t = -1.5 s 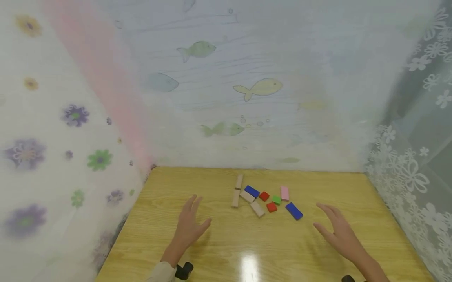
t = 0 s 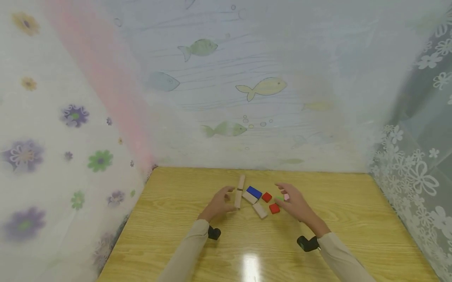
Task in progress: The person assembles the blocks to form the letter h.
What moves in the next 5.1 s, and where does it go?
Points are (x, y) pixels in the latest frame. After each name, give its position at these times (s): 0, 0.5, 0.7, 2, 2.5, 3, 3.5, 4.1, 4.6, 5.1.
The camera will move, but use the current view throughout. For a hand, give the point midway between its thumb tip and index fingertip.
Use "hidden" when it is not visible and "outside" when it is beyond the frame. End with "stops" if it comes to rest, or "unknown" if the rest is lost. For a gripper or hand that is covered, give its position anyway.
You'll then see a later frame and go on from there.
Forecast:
plain wooden block: (238, 200) (239, 199) (238, 199) (235, 207) (232, 222) (233, 250) (233, 260) stops
left hand: (234, 197) (238, 198) (238, 198) (234, 208) (232, 222) (234, 250) (233, 260) (233, 266) stops
right hand: (271, 191) (259, 185) (255, 184) (240, 181) (238, 182) stops

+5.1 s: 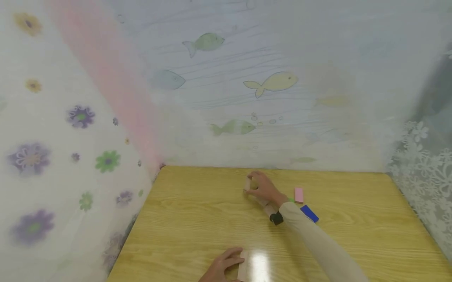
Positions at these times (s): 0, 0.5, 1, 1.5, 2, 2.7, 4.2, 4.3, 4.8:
plain wooden block: (248, 184) (249, 192) (249, 206) (248, 220) (248, 229) (246, 236) stops
left hand: (242, 270) (243, 270) (243, 269) (243, 270) (244, 270) (244, 270) (243, 258) stops
right hand: (245, 183) (245, 191) (246, 206) (245, 220) (245, 229) (242, 236) stops

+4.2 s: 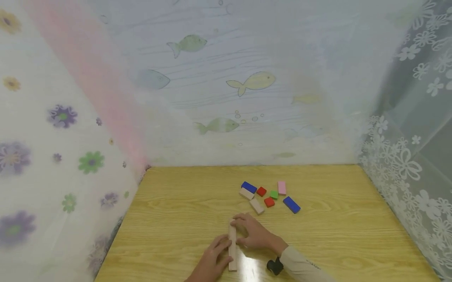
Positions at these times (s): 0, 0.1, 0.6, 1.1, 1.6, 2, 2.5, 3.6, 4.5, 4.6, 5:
plain wooden block: (257, 205) (257, 205) (257, 205) (257, 205) (256, 206) (256, 206) (256, 207) (255, 209) (248, 203) (248, 203) (243, 206)
right hand: (231, 231) (231, 231) (231, 230) (248, 214) (254, 205) (253, 206) (253, 207) (251, 210) (244, 206) (243, 205) (239, 207)

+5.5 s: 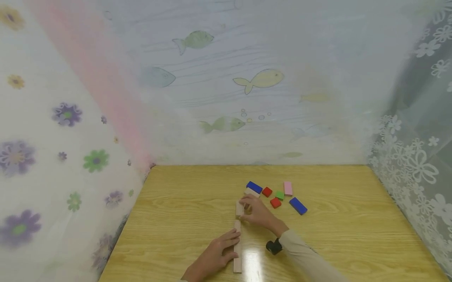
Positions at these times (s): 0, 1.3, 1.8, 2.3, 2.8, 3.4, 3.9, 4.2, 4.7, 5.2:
right hand: (237, 209) (234, 210) (235, 210) (235, 210) (237, 210) (243, 203) (248, 195) stops

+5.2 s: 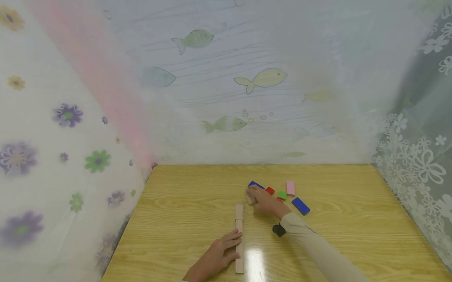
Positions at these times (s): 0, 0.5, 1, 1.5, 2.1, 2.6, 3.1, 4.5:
plain wooden block: (251, 197) (250, 200) (251, 200) (250, 199) (248, 196) (244, 194) (241, 194) (239, 197)
right hand: (249, 196) (247, 199) (248, 199) (247, 198) (245, 196) (240, 194) stops

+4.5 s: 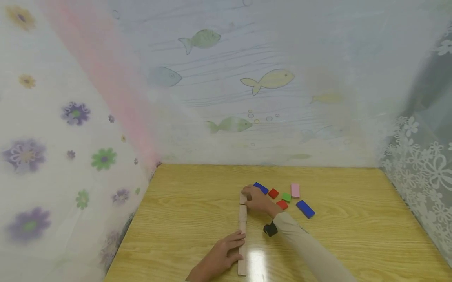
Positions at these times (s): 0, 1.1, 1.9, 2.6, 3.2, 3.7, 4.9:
right hand: (241, 195) (241, 196) (246, 194) (263, 196) (288, 201) (296, 205) (301, 212)

